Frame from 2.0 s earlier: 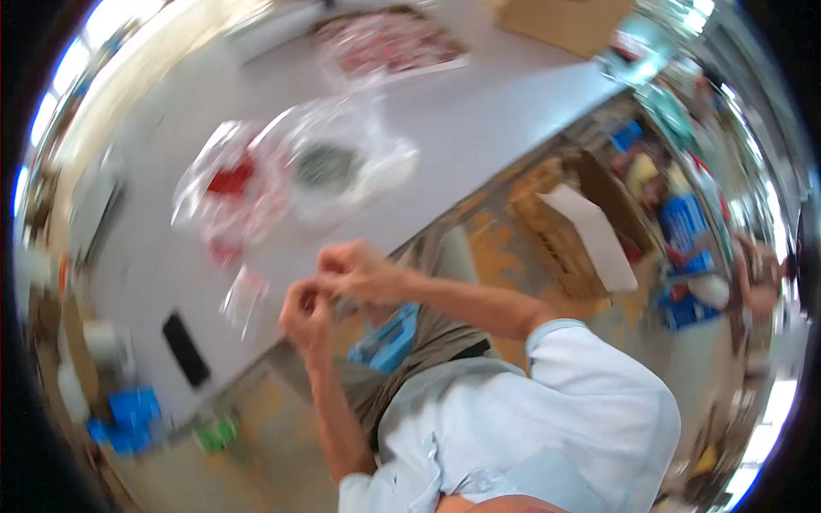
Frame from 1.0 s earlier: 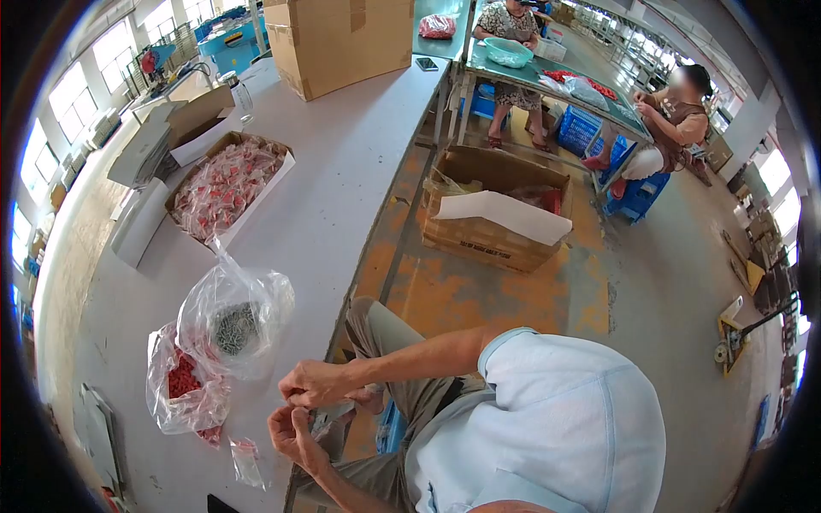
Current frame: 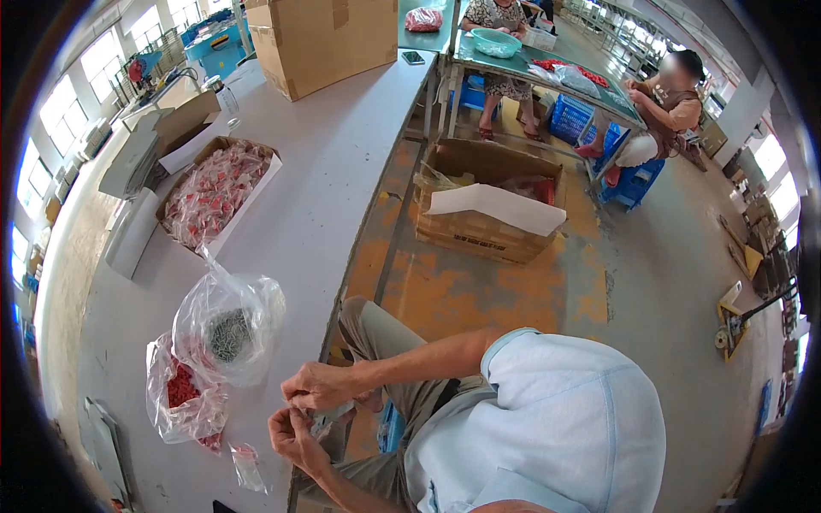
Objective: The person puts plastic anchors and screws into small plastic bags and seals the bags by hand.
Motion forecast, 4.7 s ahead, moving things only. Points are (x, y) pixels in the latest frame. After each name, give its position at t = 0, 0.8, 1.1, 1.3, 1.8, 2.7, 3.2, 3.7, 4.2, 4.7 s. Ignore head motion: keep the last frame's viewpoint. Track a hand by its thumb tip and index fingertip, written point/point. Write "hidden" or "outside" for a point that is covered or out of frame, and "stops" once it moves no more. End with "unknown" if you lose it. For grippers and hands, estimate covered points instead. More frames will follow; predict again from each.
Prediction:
small clear zip bag: (308, 416) (307, 413) (284, 407) (280, 403) (276, 403) (276, 418) (261, 401) (254, 401) (241, 406) (232, 411)
pinch of small metal screws: hidden hidden hidden hidden hidden hidden hidden (216, 346) (215, 343) (221, 404)
left hand: (292, 408)/(295, 411) (287, 401)/(292, 405) (276, 412)/(277, 413) (275, 406)/(272, 406) (286, 416)/(279, 411) (279, 429)/(274, 427) (264, 420)/(259, 415) (256, 417)/(250, 414) (243, 421)/(238, 418) (237, 420)/(230, 416)
right hand: (296, 404)/(299, 402) (294, 400)/(298, 397) (295, 406)/(298, 401) (279, 392)/(286, 394) (278, 402)/(287, 400) (274, 407)/(283, 410) (230, 345)/(220, 343) (215, 346)/(218, 342) (211, 340)/(213, 341) (222, 401)/(220, 399)

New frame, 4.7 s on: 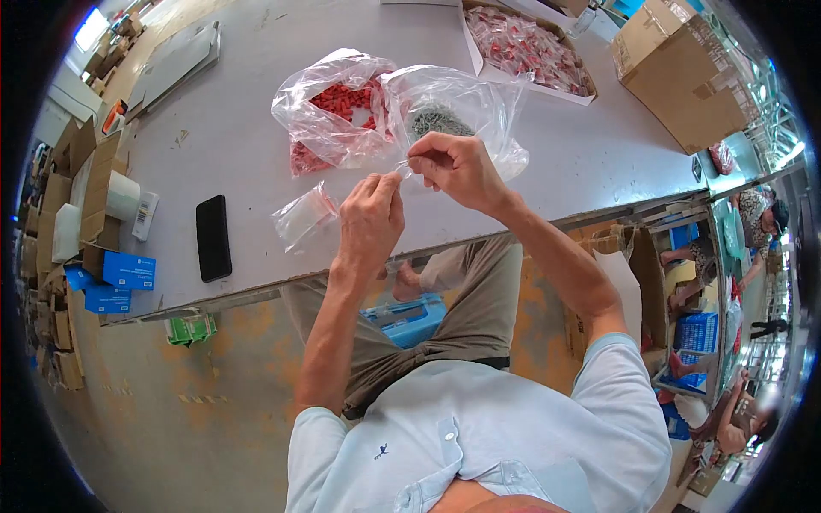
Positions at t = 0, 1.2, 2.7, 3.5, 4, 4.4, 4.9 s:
small clear zip bag: (404, 177) (411, 200) (386, 190) (388, 190) (401, 200) (403, 210) (400, 212)
left hand: (394, 187)/(396, 177) (389, 195)/(391, 187) (380, 203)/(380, 196) (375, 205)/(375, 194) (390, 213)/(394, 200) stops
right hand: (415, 161)/(412, 157) (424, 150)/(423, 154) (355, 117)/(356, 106) (346, 118)/(354, 116) (414, 189)/(416, 189) (409, 193)/(417, 190) (399, 180)/(409, 176)

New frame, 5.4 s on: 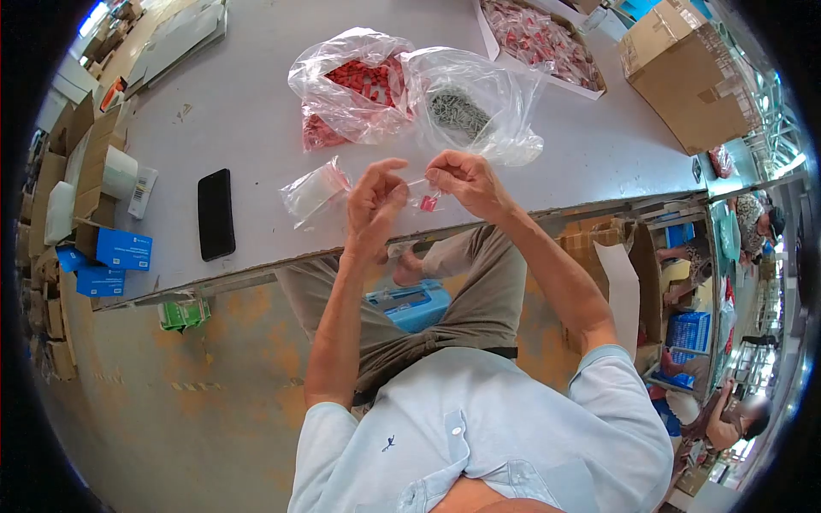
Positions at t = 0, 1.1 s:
pinch of red plastic anchors: (427, 203) (410, 208)

